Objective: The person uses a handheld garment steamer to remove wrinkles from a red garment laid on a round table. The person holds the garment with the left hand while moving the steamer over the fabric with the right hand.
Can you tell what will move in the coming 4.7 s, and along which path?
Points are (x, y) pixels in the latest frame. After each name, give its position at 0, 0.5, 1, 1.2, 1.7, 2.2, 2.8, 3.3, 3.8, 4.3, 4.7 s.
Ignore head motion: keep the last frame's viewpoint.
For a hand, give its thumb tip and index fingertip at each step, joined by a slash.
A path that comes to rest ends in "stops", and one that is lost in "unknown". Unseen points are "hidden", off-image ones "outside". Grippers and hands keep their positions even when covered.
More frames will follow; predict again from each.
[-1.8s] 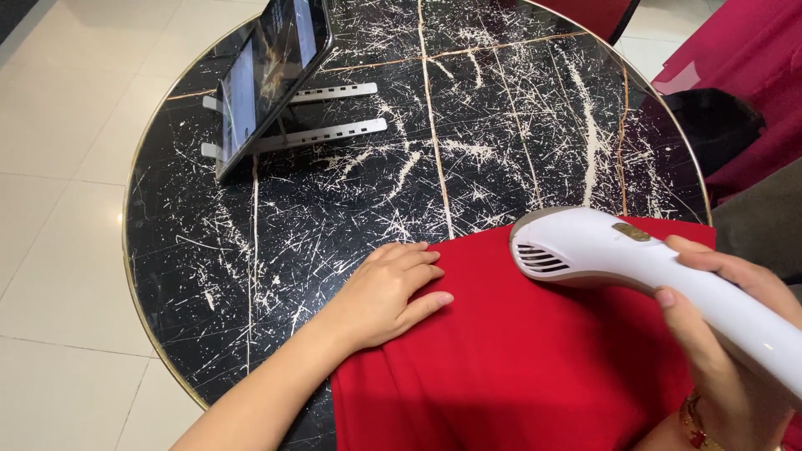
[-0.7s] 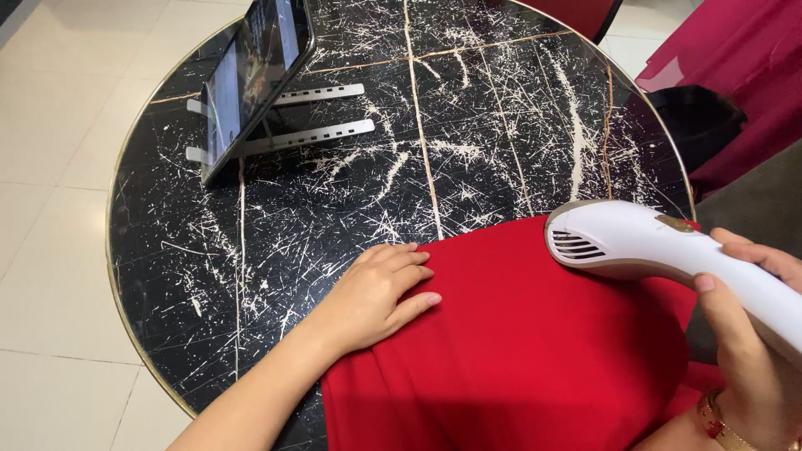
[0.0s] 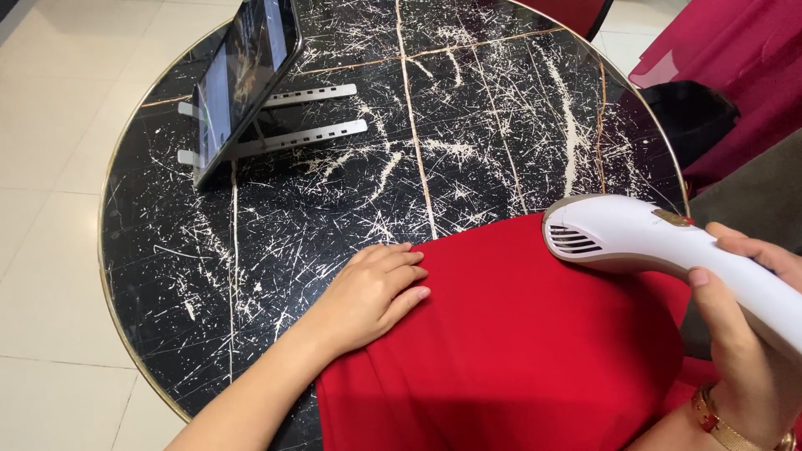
white handheld garment steamer: (683, 251) (684, 251) (685, 260) (670, 271) (656, 265) (671, 266) (715, 252) (639, 259) (602, 263) (651, 254) (694, 249)
right hand: (698, 268)/(728, 244) (699, 269)/(729, 244) (700, 284)/(720, 249) (684, 300)/(702, 274) (665, 290)/(688, 264) (687, 294)/(712, 265) (730, 272)/(759, 245) (652, 278)/(673, 252) (605, 288)/(625, 257) (659, 276)/(685, 250) (704, 265)/(731, 242)

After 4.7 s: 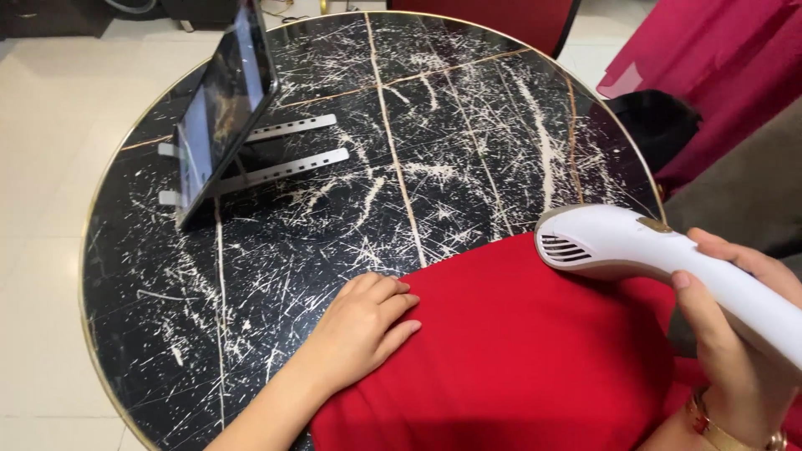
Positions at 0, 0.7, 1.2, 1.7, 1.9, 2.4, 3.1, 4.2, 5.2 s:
white handheld garment steamer: (670, 254) (739, 235) (722, 222) (706, 261) (676, 270) (667, 274) (648, 266) (637, 283) (678, 275)
left hand: (419, 325)/(416, 301) (427, 321)/(419, 294) (479, 329)/(435, 271) (487, 341)/(474, 282) (487, 344)/(473, 282) stops
right hand: (681, 269)/(703, 245) (724, 231)/(746, 213) (709, 222)/(732, 202) (722, 274)/(747, 253) (691, 285)/(703, 259) (678, 293)/(691, 264) (653, 287)/(664, 259) (640, 302)/(652, 268) (684, 294)/(700, 262)

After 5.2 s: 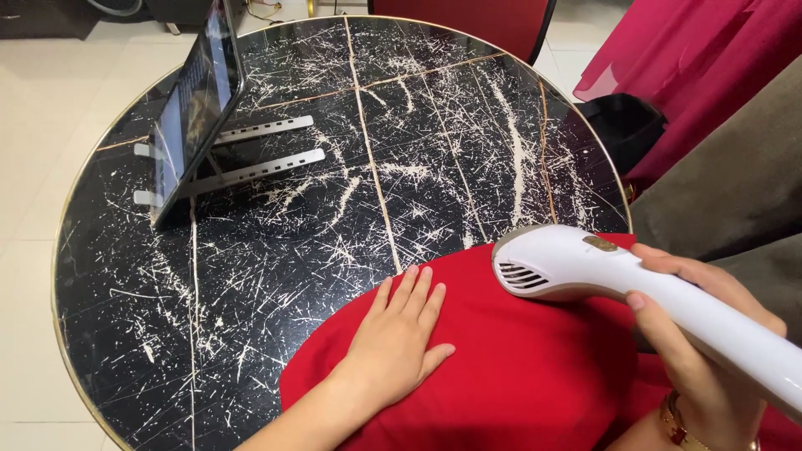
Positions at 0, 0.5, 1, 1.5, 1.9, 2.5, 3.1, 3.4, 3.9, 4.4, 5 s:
white handheld garment steamer: (629, 274) (648, 271) (650, 270) (648, 256) (642, 277) (601, 280) (596, 283) (596, 283) (596, 284) (596, 282) (587, 282)
left hand: (454, 347)/(442, 286) (455, 348)/(443, 286) (455, 348)/(443, 286) (454, 347)/(442, 286) (455, 348)/(443, 286) (455, 347)/(443, 287) (375, 232)/(427, 250) (376, 234)/(430, 255) stops
right hand: (634, 292)/(649, 261) (656, 283)/(672, 259) (657, 283)/(674, 259) (654, 270)/(676, 247) (658, 301)/(679, 276) (611, 303)/(623, 273) (608, 303)/(622, 276) (608, 303)/(621, 277) (608, 303)/(621, 277) (608, 303)/(621, 276) (598, 306)/(611, 276)

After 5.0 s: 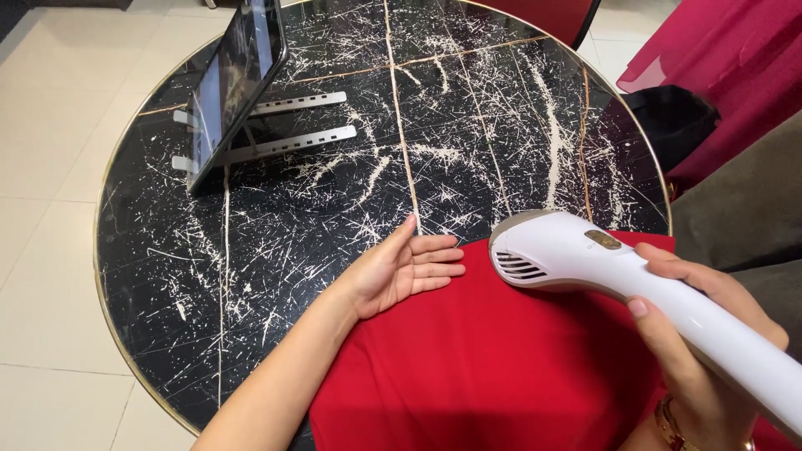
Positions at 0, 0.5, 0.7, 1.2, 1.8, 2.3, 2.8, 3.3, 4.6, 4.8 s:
white handheld garment steamer: (629, 274) (615, 275) (622, 278) (648, 263) (692, 257) (604, 282) (600, 282) (600, 279) (623, 281) (624, 281)
left hand: (413, 215)/(457, 242) (416, 219)/(458, 241) (431, 232)/(457, 244) (476, 302)/(471, 257) (476, 322)/(469, 273) (477, 326)/(467, 274) (475, 322)/(470, 274) (474, 325)/(469, 276) (479, 323)/(483, 265) (478, 323)/(490, 262)
right hand: (638, 299)/(656, 269) (621, 300)/(639, 269) (634, 305)/(643, 265) (660, 284)/(680, 259) (705, 278)/(739, 253) (611, 308)/(637, 283) (603, 306)/(624, 278) (598, 299)/(620, 272) (628, 304)/(650, 276) (628, 303)/(649, 275)

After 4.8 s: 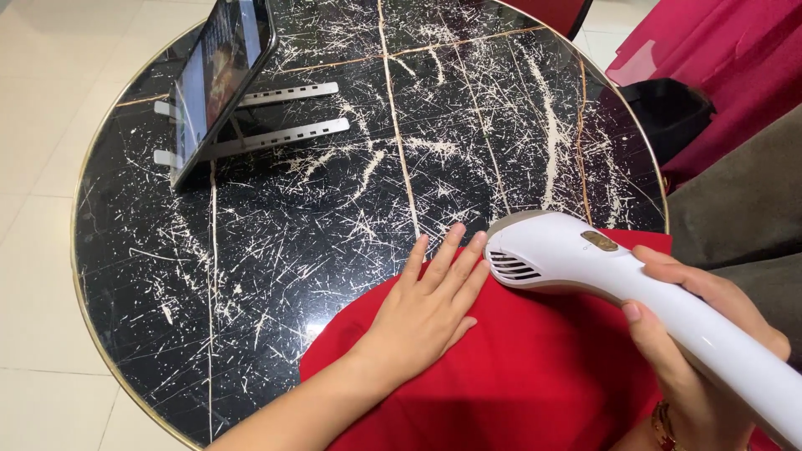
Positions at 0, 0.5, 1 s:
left hand: (476, 320)/(488, 258) (494, 321)/(478, 245) (473, 285)/(455, 228)

